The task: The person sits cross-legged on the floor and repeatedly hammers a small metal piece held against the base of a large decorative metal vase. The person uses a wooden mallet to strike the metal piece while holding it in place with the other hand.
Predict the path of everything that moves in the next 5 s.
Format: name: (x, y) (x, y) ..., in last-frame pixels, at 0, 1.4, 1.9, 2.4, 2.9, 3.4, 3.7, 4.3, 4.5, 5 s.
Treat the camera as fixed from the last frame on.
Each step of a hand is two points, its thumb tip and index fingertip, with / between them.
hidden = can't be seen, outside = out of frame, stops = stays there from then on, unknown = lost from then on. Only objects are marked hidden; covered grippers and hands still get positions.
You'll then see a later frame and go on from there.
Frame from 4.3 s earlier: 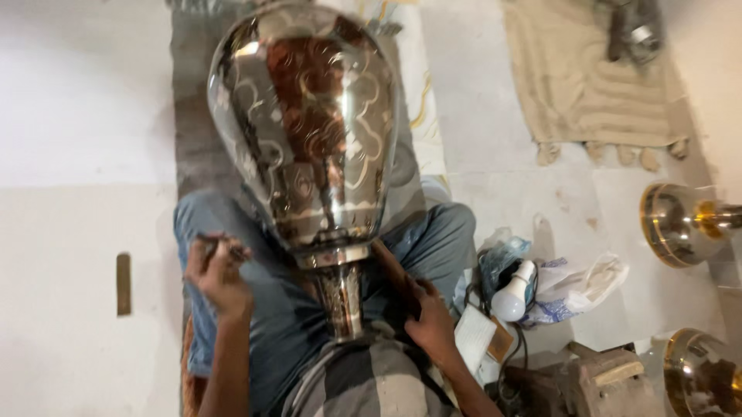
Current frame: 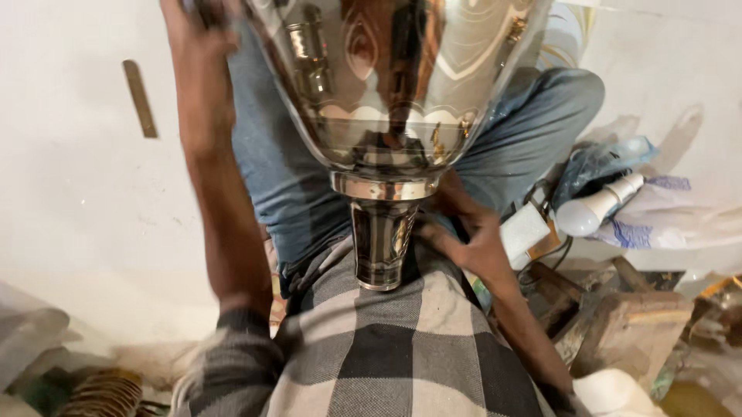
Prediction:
wooden mallet stick: (452, 203) (546, 168) (493, 235) (503, 300) (483, 257) (518, 256) (495, 253) (481, 227) (494, 222) (513, 164)
small metal chisel: (206, 14) (408, 221) (427, 233) (435, 270) (433, 243) (432, 244) (431, 241) (421, 228) (417, 226) (390, 216)
left hand: (238, 50)/outside (372, 243)/(415, 204) (384, 226)/(437, 221) (407, 246)/(440, 263) (400, 223)/(445, 229) (401, 225)/(450, 231) (399, 220)/(446, 228) (373, 221)/(430, 214) (370, 224)/(420, 216) (366, 241)/(388, 207)
right hand: (418, 237)/(434, 185) (494, 227)/(503, 215) (486, 257)/(497, 252) (462, 262)/(470, 269) (456, 258)/(463, 260) (463, 256)/(467, 258) (465, 248)/(468, 253) (476, 245)/(485, 254) (489, 240)/(498, 238) (526, 219)/(531, 200)

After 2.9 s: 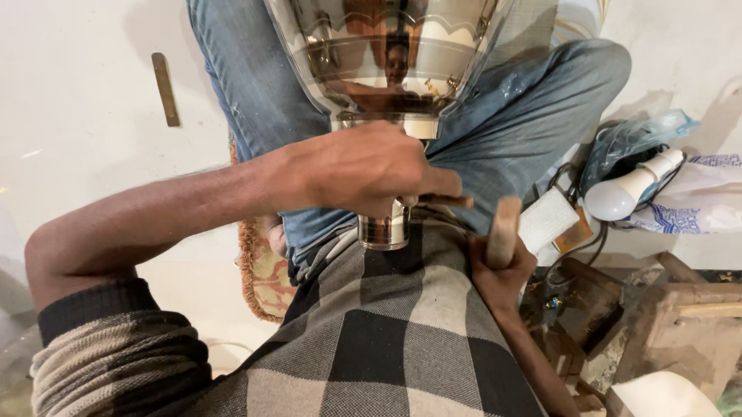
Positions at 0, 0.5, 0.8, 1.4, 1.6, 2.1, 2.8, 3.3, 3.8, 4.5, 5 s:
wooden mallet stick: (503, 236) (542, 231) (516, 230) (498, 197) (512, 191) (527, 115) (396, 81) (367, 138) (427, 125) (490, 125) (498, 181)
small metal chisel: (443, 202) (442, 203) (441, 200) (430, 186) (425, 184) (396, 171) (357, 163) hidden hidden (410, 156) (437, 178)
left hand: (408, 181)/(456, 186) (409, 183)/(462, 188) (406, 178)/(457, 185) (380, 180)/(439, 170) (376, 184)/(429, 172) (372, 200)/(393, 158) (364, 168)/(351, 144) (361, 186)/(358, 190) (368, 170)/(364, 162) (380, 181)/(406, 143) (398, 170)/(438, 169)
right hand: (474, 238)/(482, 240) (481, 234)/(486, 236) (483, 227)/(486, 231) (494, 218)/(504, 226) (507, 210)/(517, 207) (545, 173)/(549, 152) (494, 119)/(464, 72) (504, 155)/(408, 103) (542, 141)/(435, 90) (560, 165)/(524, 104) (511, 225)/(524, 176)

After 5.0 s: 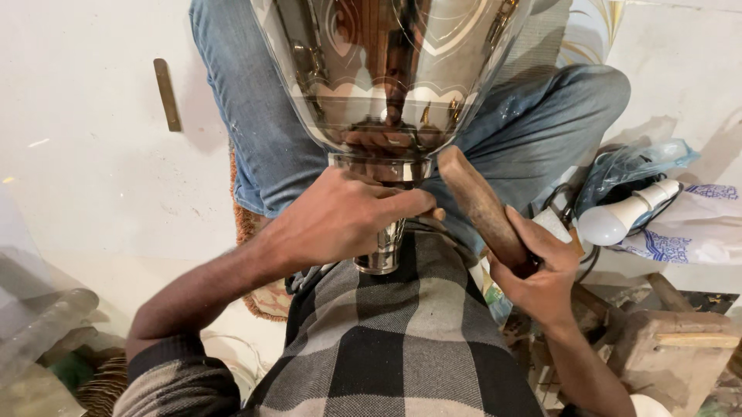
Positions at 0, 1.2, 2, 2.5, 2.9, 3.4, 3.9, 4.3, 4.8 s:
wooden mallet stick: (487, 213) (461, 181) (398, 172) (400, 169) (469, 132) (511, 234) (560, 258) (622, 172) (489, 128)
small metal chisel: (424, 213) (373, 210) hidden hidden (380, 196) (429, 228) (429, 224) (397, 207) (376, 192)
left hand: (387, 203)/(426, 204) (360, 220)/(372, 171) (362, 215)/(354, 198) (360, 217)/(353, 203) (366, 208)/(380, 183) (388, 207)/(426, 212) (389, 209)/(421, 211) (369, 222)/(398, 192) (365, 219)/(370, 180)
right hand: (496, 256)/(512, 210) (548, 214)/(518, 149) (536, 188)/(430, 133) (537, 192)/(419, 130) (503, 200)/(493, 123) (492, 271)/(511, 234) (517, 266)/(534, 243) (546, 224)/(554, 208) (544, 195)/(500, 125)

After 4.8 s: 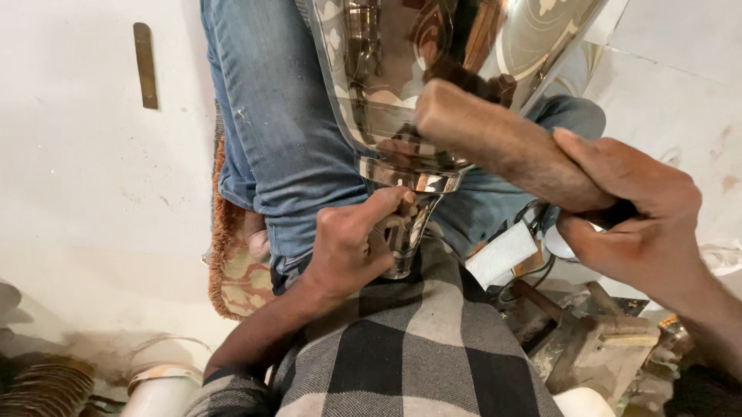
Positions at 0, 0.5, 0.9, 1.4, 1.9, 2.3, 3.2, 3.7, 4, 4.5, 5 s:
wooden mallet stick: (519, 153) (464, 163) (428, 173) (428, 182) (507, 185) (478, 204) (471, 231) (488, 243) (483, 259) (470, 243) (527, 261)
small metal chisel: (403, 203) (378, 208) (375, 219) (374, 219) (450, 202) (455, 196) (464, 207) (465, 215) (454, 227) (452, 220) (438, 223)
left hand: (386, 227)/(403, 191) (378, 215)/(380, 197) (377, 219)/(375, 205) (368, 207)/(362, 191) (411, 216)/(453, 194) (403, 207)/(456, 185) (429, 205)/(466, 197) (443, 203)/(465, 205) (436, 205)/(457, 213) (420, 205)/(457, 205) (409, 198)/(447, 205)
right hand: (562, 218)/(536, 153) (574, 189)/(491, 128) (559, 207)/(462, 136) (564, 210)/(473, 149) (470, 232)/(484, 209) (465, 248)/(494, 209) (473, 270)/(503, 234) (468, 275)/(497, 242) (471, 276)/(497, 255) (475, 276)/(499, 249) (491, 270)/(507, 255)

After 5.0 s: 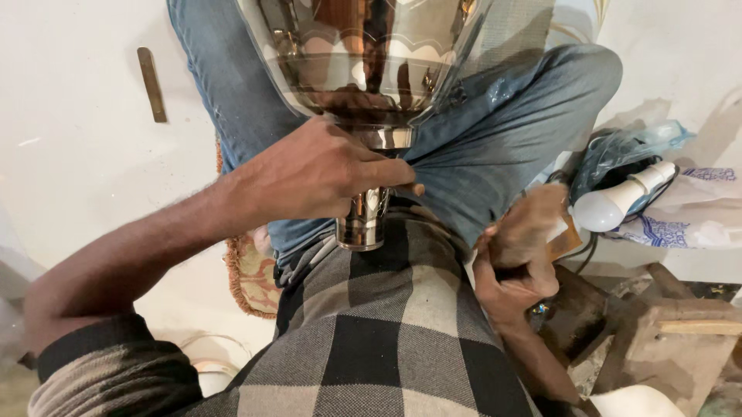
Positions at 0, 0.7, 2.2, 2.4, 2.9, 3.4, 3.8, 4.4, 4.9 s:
wooden mallet stick: (527, 229) (493, 187) (389, 106) (389, 92) (393, 101) (390, 101) (387, 109) (395, 126) (455, 86)
small metal chisel: (403, 189) (395, 177) (327, 179) (329, 170) (328, 187) (328, 189) (336, 189) (351, 202) (302, 166)
left hand: (369, 165)/(410, 169) (363, 180)/(392, 166) (330, 177)/(332, 156) (327, 181)/(329, 159) (327, 185)/(321, 164) (332, 187)/(324, 171) (334, 192)/(329, 180) (339, 210)/(343, 201) (317, 174)/(308, 157)
right hand: (488, 243)/(504, 224) (514, 215)/(521, 179) (484, 106)/(379, 59) (475, 90)/(375, 47) (476, 97)/(372, 67) (470, 95)/(362, 72) (468, 117)/(361, 75) (495, 137)/(395, 86) (495, 164)/(469, 73)

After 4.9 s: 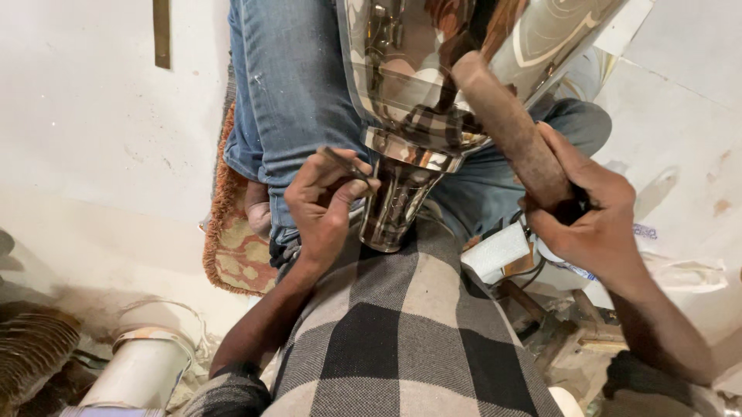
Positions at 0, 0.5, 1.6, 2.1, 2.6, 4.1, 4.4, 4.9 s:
wooden mallet stick: (518, 137) (451, 137) (538, 199) (482, 181) (449, 118) (483, 176) (525, 193) (503, 265)
small metal chisel: (348, 167) (381, 174) (405, 194) (394, 188) (370, 185) (392, 194) (408, 197) (424, 226)
left hand: (359, 177)/(357, 160) (375, 182)/(384, 164) (388, 210)/(416, 189) (390, 201)/(402, 187) (368, 192)/(374, 172) (392, 201)/(399, 182) (392, 219)/(409, 192) (387, 225)/(429, 218)
right hand: (533, 210)/(537, 131) (508, 197)/(494, 127) (546, 252)/(546, 190) (533, 223)/(513, 151) (541, 178)/(469, 105) (549, 212)/(513, 148) (542, 262)/(530, 195) (517, 309)/(542, 286)

